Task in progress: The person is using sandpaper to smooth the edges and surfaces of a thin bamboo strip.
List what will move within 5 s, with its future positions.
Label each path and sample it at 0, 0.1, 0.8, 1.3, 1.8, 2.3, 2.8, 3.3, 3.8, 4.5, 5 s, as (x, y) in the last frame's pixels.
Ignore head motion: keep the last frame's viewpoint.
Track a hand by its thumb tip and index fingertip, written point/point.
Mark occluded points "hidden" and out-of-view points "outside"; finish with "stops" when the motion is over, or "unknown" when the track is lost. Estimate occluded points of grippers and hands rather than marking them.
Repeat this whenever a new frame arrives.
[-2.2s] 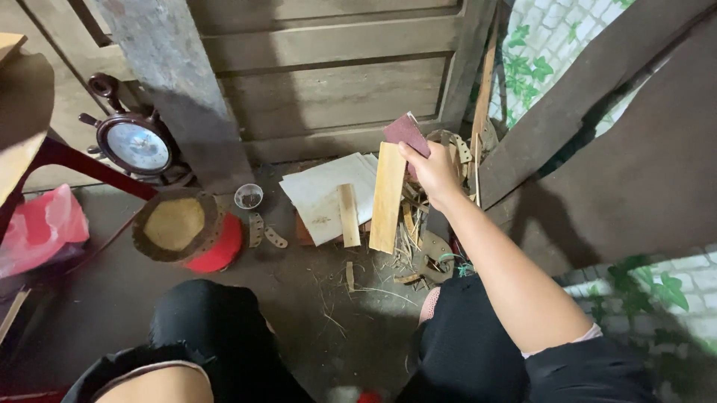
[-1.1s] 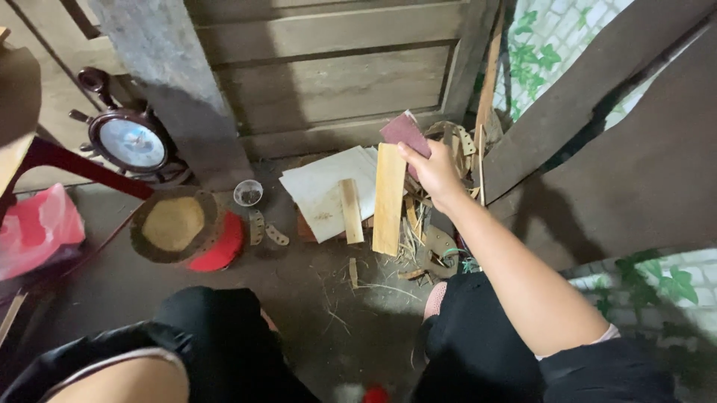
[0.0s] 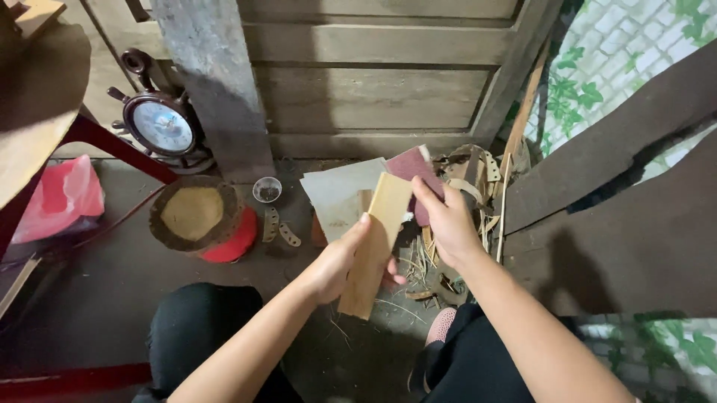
wide pale bamboo strip: (375, 246) (361, 235) (355, 224) (350, 224) (348, 221) (345, 217) (352, 229) (345, 229) (355, 219) (351, 221) (360, 218)
folded maroon sandpaper: (418, 177) (430, 171) (417, 182) (418, 176) (416, 180) (417, 180) (419, 182) (417, 184) (427, 185) (416, 179) (432, 179)
left hand: (362, 209)/(390, 237) (354, 206)/(374, 221) (378, 227)/(365, 189) (377, 226)/(362, 188) (375, 223)/(362, 186) (374, 220)/(358, 184) (379, 233)/(367, 194) (374, 232)/(362, 194) (373, 233)/(363, 189) (372, 229)/(360, 187) (361, 226)/(369, 191)
right hand: (410, 177)/(409, 191) (429, 172)/(419, 189) (425, 177)/(420, 172) (420, 181)/(410, 178) (420, 179)/(404, 187) (427, 182)/(410, 196) (423, 186)/(412, 194) (416, 192)/(409, 201) (447, 170)/(407, 175) (424, 182)/(409, 182) (452, 174)/(428, 166)

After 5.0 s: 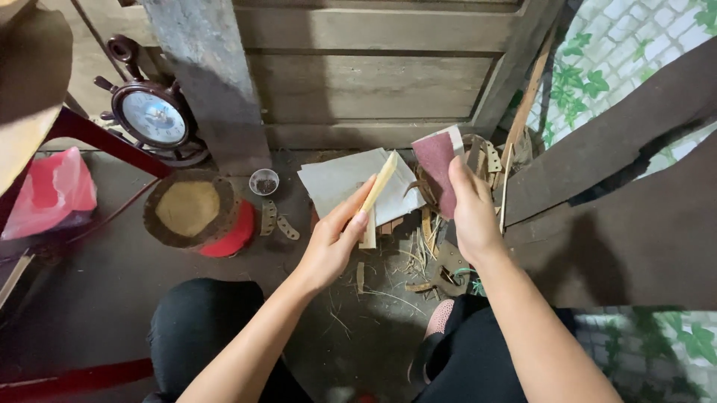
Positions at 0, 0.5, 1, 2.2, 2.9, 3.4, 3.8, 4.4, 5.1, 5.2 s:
wide pale bamboo strip: (365, 206) (372, 221) (372, 233) (352, 206) (349, 204) (357, 211) (360, 213) (378, 223) (385, 220) (359, 199)
folded maroon sandpaper: (440, 165) (415, 168) (432, 163) (434, 166) (432, 166) (435, 175) (431, 167) (442, 155) (425, 174) (435, 172)
left hand: (366, 214)/(374, 177) (371, 214)/(391, 225) (369, 210)/(395, 233) (377, 217)/(358, 176) (376, 211)/(357, 175) (380, 221)/(368, 183) (384, 224)/(370, 182) (396, 242)/(390, 196) (385, 226)/(375, 197) (369, 208)/(357, 186)
right hand: (462, 159)/(436, 151) (402, 188)/(390, 157) (426, 182)/(419, 168) (449, 167)/(419, 174) (436, 177)/(422, 174) (450, 157)/(427, 169) (429, 182)/(424, 190) (450, 169)/(433, 177) (434, 187)/(426, 186) (449, 183)/(440, 192)

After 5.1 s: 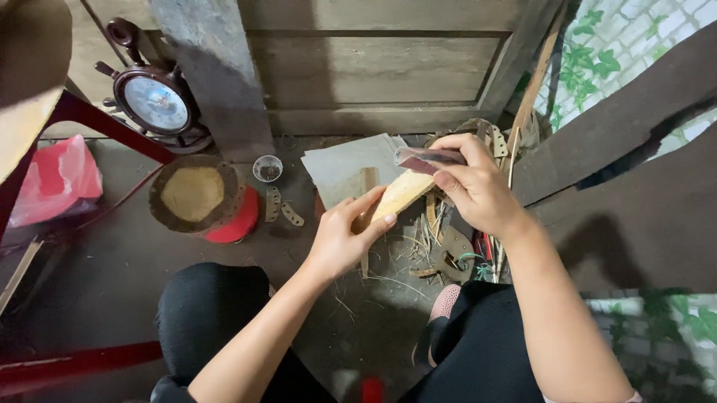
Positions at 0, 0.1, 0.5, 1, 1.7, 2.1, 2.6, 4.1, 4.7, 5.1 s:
wide pale bamboo strip: (387, 207) (361, 187) (369, 179) (371, 206) (367, 223) (362, 222) (365, 218) (371, 212) stops
folded maroon sandpaper: (428, 160) (438, 158) (473, 134) (454, 147) (426, 148) (444, 146) (394, 158) (413, 168) (399, 159) (442, 158)
left hand: (387, 214)/(377, 184) (370, 195)/(359, 173) (370, 198)/(362, 153) (348, 196)/(392, 213) (354, 198)/(378, 212) (351, 201)/(372, 211) (357, 204)/(367, 232) (360, 211)/(366, 226) (364, 210)/(359, 219) (363, 213)/(359, 226)
right hand: (437, 173)/(428, 172) (452, 168)/(443, 178) (484, 143)/(470, 167) (454, 173)/(432, 157) (421, 169)/(417, 164) (449, 142)/(439, 149) (394, 166)/(392, 159) (428, 162)/(407, 175) (399, 175)/(394, 169) (453, 149)/(439, 155)

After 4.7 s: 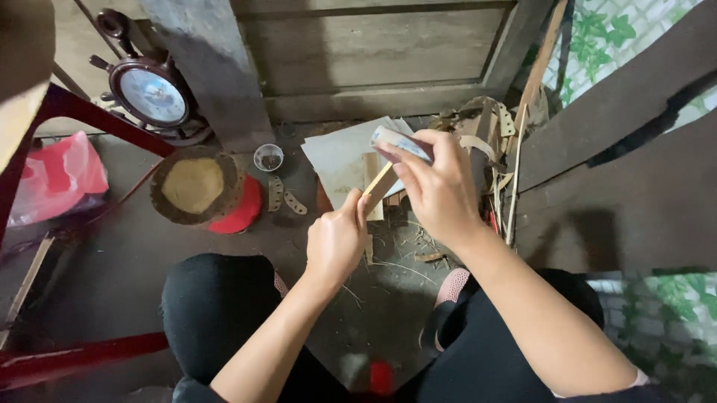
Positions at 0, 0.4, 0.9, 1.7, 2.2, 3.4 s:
wide pale bamboo strip: (369, 201) (370, 198) (364, 192) (357, 203) (365, 211) (335, 254)
folded maroon sandpaper: (401, 147) (444, 143) (444, 140) (466, 131) (499, 113) outside
left hand: (366, 200)/(362, 208) (364, 202)/(362, 216) (350, 199)/(356, 214) (326, 184)/(371, 188) (361, 206)/(364, 198) (381, 320)/(370, 282)
right hand: (398, 162)/(394, 156) (454, 133)/(440, 140) (445, 142)/(449, 157) (476, 130)/(460, 154) (502, 120)/(501, 113) (332, 271)/(346, 267)

